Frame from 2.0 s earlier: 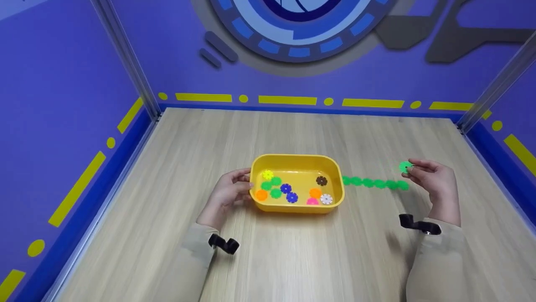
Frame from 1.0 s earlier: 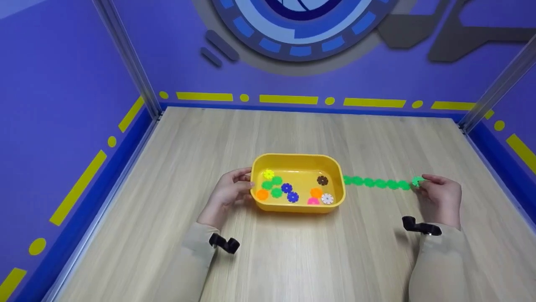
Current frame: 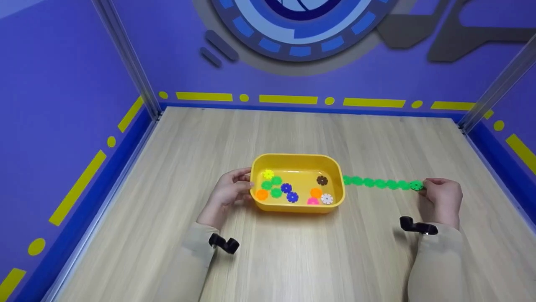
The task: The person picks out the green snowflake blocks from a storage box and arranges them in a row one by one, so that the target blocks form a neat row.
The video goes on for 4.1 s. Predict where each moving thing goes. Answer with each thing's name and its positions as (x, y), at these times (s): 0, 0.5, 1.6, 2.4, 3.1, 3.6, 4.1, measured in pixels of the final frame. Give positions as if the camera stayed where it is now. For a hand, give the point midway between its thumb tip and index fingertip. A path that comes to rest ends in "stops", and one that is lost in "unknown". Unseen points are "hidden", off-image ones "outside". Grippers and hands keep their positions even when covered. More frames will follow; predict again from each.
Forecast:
right hand: (427, 184) (429, 183) (411, 167) (397, 160) (371, 160) (354, 163) (338, 169)

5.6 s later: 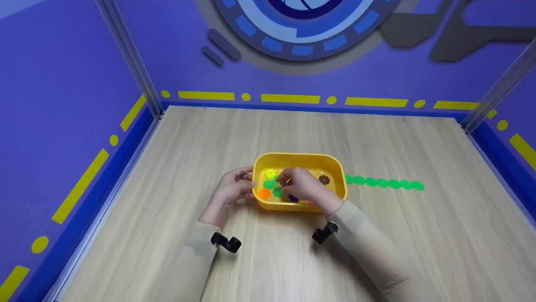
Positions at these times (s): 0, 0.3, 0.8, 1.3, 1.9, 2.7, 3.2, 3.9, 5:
green snowflake block: (277, 192) (277, 192) (277, 194) (279, 193) (289, 189) (313, 181) (330, 175) (356, 166) (399, 160)
right hand: (282, 190) (279, 194) (279, 196) (282, 196) (292, 191) (315, 183) (334, 176) (359, 166) (403, 161)

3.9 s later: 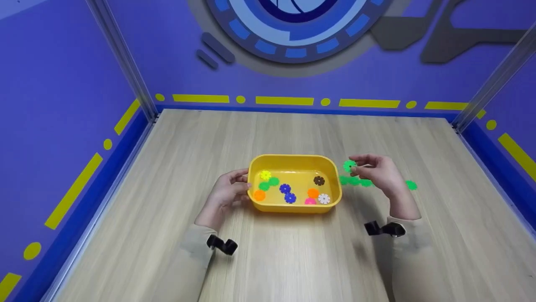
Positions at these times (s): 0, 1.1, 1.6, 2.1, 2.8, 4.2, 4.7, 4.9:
green snowflake block: (350, 166) (392, 160) (408, 162) (419, 168) (424, 181) (421, 185) stops
right hand: (353, 166) (396, 161) (411, 164) (422, 171) (427, 184) (427, 178) (412, 168) (405, 164)

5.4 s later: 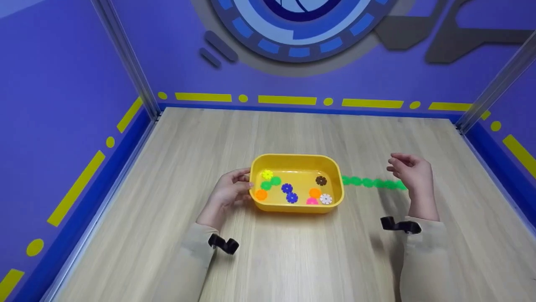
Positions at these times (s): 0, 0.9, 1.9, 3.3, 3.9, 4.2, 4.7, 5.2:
green snowflake block: (276, 181) (276, 181) (276, 181) (276, 181) (275, 181) (278, 182) (282, 183) (296, 177)
right hand: (392, 160) (361, 160) (323, 163) (278, 179) (275, 184) (278, 188) (285, 184) (299, 178)

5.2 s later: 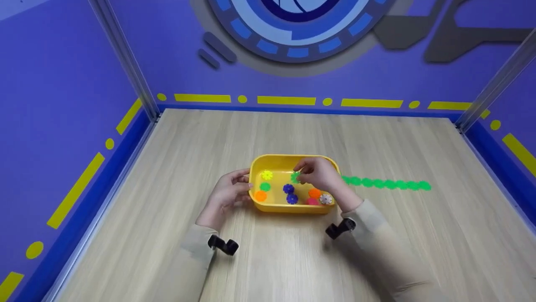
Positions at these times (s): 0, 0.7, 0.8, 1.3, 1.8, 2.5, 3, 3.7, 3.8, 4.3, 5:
green snowflake block: (296, 177) (322, 171) (326, 171) (346, 166) (373, 161) (402, 161) (423, 164) (434, 175) (435, 177) (439, 184) (437, 185)
right hand: (299, 178) (326, 172) (330, 172) (351, 165) (378, 160) (406, 161) (426, 165) (437, 178) (438, 180) (441, 189) (442, 188)

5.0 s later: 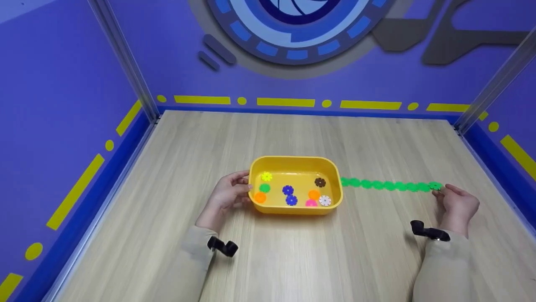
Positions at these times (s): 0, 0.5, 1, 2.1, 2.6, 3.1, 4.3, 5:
right hand: (441, 190) (443, 189) (439, 179) (407, 158) (382, 156) (365, 159) (311, 168) (277, 179)

